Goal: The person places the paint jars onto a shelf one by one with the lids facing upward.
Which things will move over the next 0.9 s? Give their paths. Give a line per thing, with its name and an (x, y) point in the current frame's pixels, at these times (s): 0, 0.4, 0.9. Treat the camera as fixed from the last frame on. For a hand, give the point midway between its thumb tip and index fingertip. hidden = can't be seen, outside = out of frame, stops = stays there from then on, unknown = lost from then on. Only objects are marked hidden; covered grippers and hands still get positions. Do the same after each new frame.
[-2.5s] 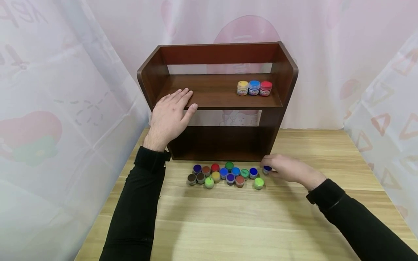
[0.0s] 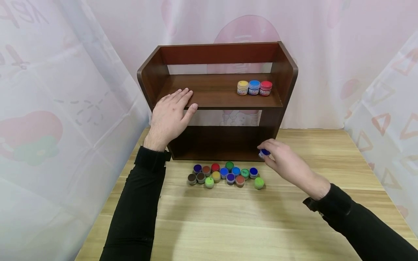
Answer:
dark blue paint jar: (265, 154) (258, 142) (250, 125)
right hand: (253, 153) (248, 142) (240, 127)

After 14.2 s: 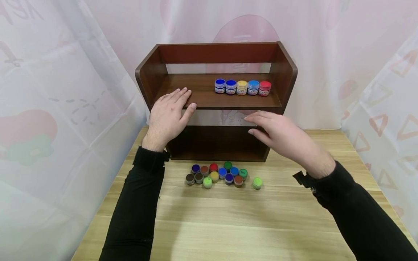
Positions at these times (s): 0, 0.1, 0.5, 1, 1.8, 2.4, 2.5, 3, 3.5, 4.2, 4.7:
lime green paint jar: (257, 183) (257, 183) (257, 183) (257, 183) (257, 183) (258, 184) (257, 184) (253, 167) (248, 154) hidden hidden
right hand: (241, 128) (242, 132) (243, 146) (244, 157) (248, 183) (251, 185) (250, 184) (245, 169) (241, 155) (249, 150) (248, 152)

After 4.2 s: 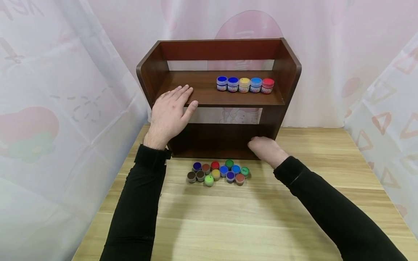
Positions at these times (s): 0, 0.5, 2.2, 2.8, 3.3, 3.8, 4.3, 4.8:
emerald green paint jar: (245, 172) (245, 172) (246, 170) (252, 169) (251, 166) (247, 155) (246, 149) (249, 150)
right hand: (251, 148) (249, 150) (236, 169) (242, 170) (242, 167) (238, 156) (238, 150) (241, 151)

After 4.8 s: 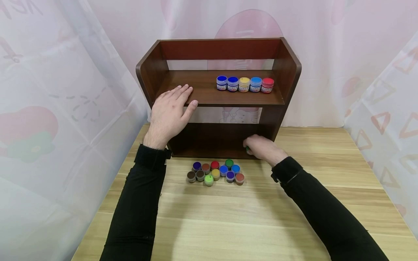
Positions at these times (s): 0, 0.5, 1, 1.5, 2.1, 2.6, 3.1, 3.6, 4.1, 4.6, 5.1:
reddish brown paint jar: (239, 179) (239, 179) (239, 179) (239, 179) (239, 179) (241, 180) (242, 179) (242, 181) (243, 181) (245, 179) (246, 172)
right hand: (241, 150) (243, 151) (239, 155) (236, 165) (233, 179) (234, 183) (233, 181) (233, 181) (234, 184) (235, 182) (236, 173)

